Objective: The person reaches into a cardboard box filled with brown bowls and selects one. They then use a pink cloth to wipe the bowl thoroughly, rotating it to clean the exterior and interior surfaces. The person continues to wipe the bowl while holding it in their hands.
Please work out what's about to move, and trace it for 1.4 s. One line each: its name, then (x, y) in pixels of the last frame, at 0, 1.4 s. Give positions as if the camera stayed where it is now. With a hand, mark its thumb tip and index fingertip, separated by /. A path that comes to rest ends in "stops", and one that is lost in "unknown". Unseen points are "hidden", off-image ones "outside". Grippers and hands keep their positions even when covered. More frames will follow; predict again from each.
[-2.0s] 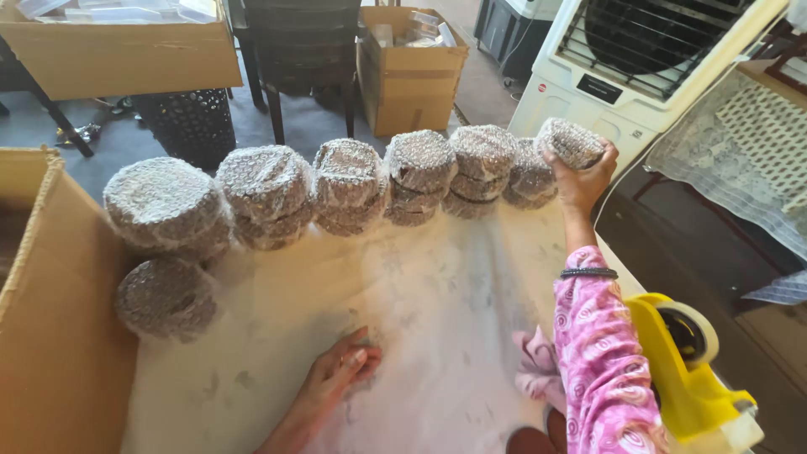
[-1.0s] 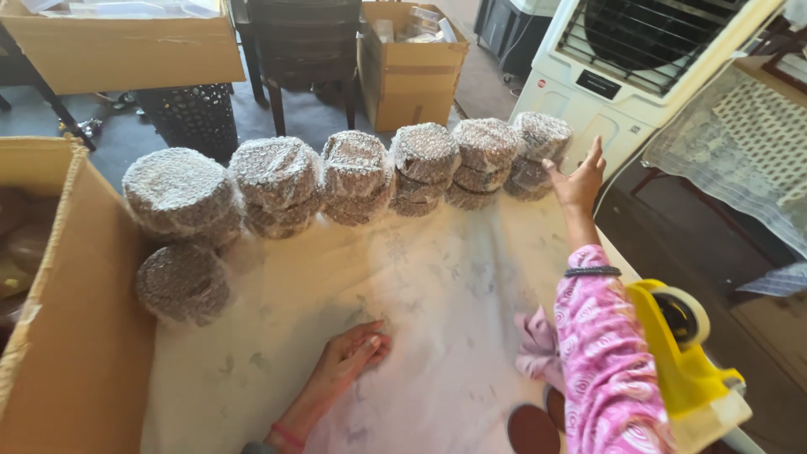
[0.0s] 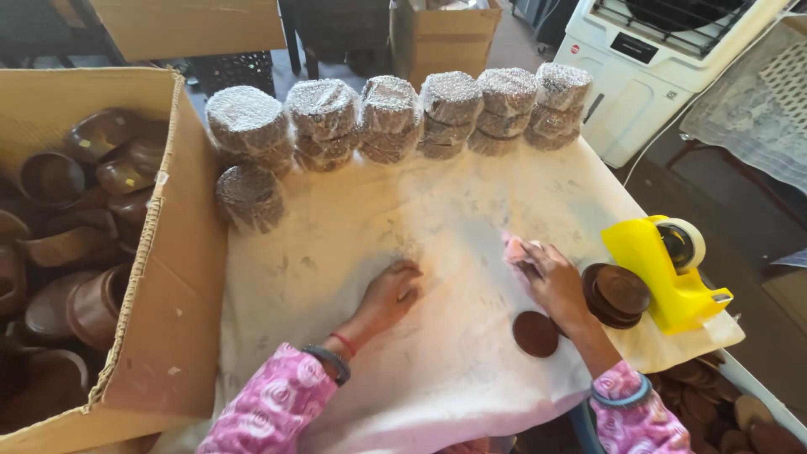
pink cloth: (516, 252) (394, 276)
left hand: (417, 290)/(418, 276) outside
right hand: (519, 267)/(520, 242) (391, 292)/(368, 271)

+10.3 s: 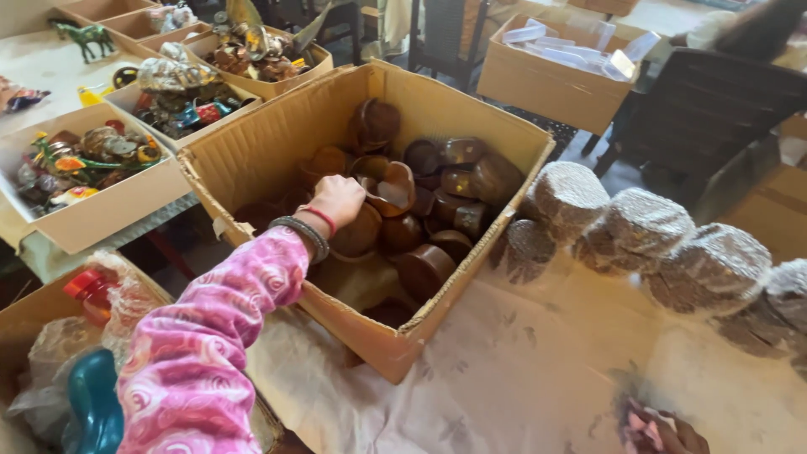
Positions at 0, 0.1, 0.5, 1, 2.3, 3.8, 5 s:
pink cloth: hidden (644, 435) (647, 437) outside outside outside outside
brown wooden bowl: (392, 189) (390, 192) (383, 162) outside (680, 448) (668, 433) (672, 435)
left hand: (350, 200)/(349, 201) (350, 201)/(350, 200) (352, 142)/(357, 118) (610, 445)/(651, 435) outside/(676, 395) (662, 432)/(674, 398) (670, 434)/(688, 415)

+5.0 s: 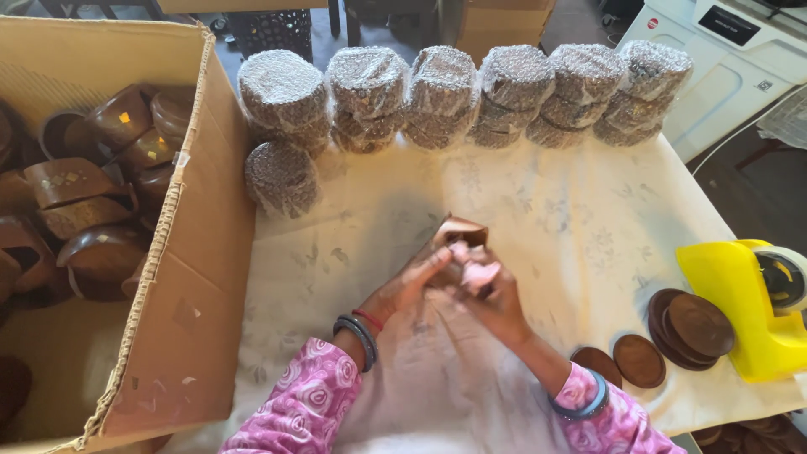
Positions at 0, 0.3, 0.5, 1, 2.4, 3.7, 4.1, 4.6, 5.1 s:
pink cloth: (475, 269) (476, 277) (484, 272) (477, 272) (477, 259) (474, 268) (505, 252) (478, 266) (507, 238)
brown wooden bowl: (458, 247) (455, 254) (456, 251) (454, 254) (451, 266) (458, 259) (469, 273) (452, 267) (467, 257)
left hand: (451, 249)/(465, 221) (451, 251)/(469, 237) (452, 253)/(463, 228) (442, 237)/(465, 226) (460, 261)/(462, 223) (461, 264)/(458, 220) (469, 303)/(473, 235) (460, 270)/(464, 225) (478, 293)/(469, 228)
right hand: (452, 289)/(464, 264) (445, 289)/(458, 264) (462, 282)/(476, 288) (472, 280)/(464, 267) (488, 287)/(468, 270) (482, 299)/(458, 283) (510, 264)/(499, 260) (487, 289)/(469, 277) (507, 257)/(494, 237)

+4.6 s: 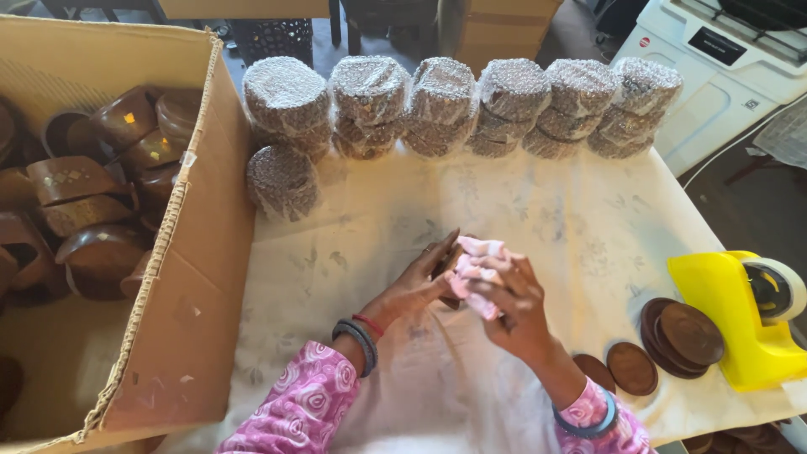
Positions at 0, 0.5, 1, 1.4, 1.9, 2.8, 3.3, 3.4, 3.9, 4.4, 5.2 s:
pink cloth: (477, 271) (505, 244) (488, 248) (516, 244) (472, 264) (532, 236) (478, 256) (499, 248) (521, 238) (513, 238) (492, 250)
brown wooden bowl: (450, 272) (465, 262) (456, 267) (472, 259) (482, 253) (474, 260) (457, 278) (466, 270) (481, 262) (477, 270) (465, 273)
left hand: (458, 276)/(462, 232) (476, 299)/(467, 234) (466, 288)/(466, 246) (477, 291)/(459, 235) (472, 292)/(460, 254) (451, 275)/(453, 249) (462, 284)/(459, 256) (461, 283)/(460, 255) (470, 297)/(461, 240) (468, 298)/(464, 251) (471, 299)/(466, 246)
right hand: (485, 295)/(468, 283) (505, 263)/(492, 243) (493, 280)/(476, 247) (506, 254)/(514, 228) (471, 302)/(452, 285) (522, 255)/(525, 226) (464, 287)/(457, 269) (488, 260)/(487, 256) (518, 240)/(514, 234) (506, 246)/(510, 233) (489, 279)/(479, 253)

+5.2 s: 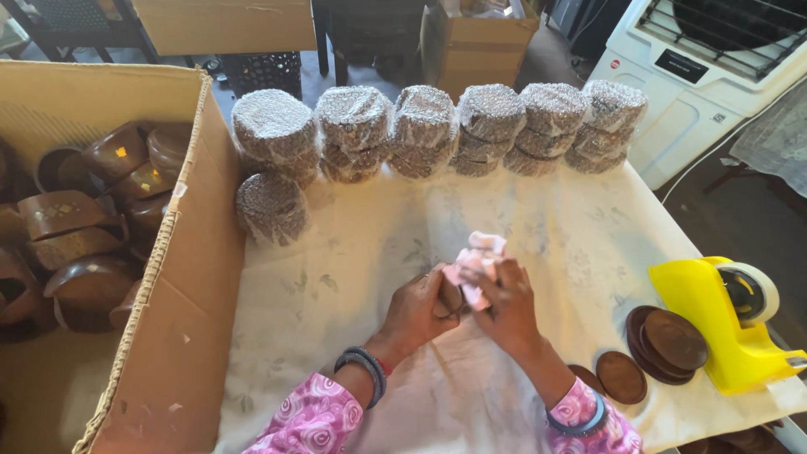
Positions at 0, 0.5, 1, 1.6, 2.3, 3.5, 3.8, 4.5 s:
pink cloth: (475, 266) (488, 263) (483, 263) (495, 256) (478, 261) (482, 261) (495, 268) (480, 258)
left hand: (458, 315)/(451, 264) (447, 301)/(439, 259) (446, 314)/(446, 273) (467, 324)/(451, 260) (455, 316)/(448, 270) (444, 305)/(447, 257) (470, 316)/(438, 244) (455, 309)/(443, 248)
right hand: (474, 295)/(463, 270) (472, 276)/(482, 248) (477, 275)/(473, 263) (485, 262)/(491, 248) (477, 289)/(462, 258) (479, 279)/(479, 253) (483, 266)/(480, 256) (474, 286)/(467, 253)

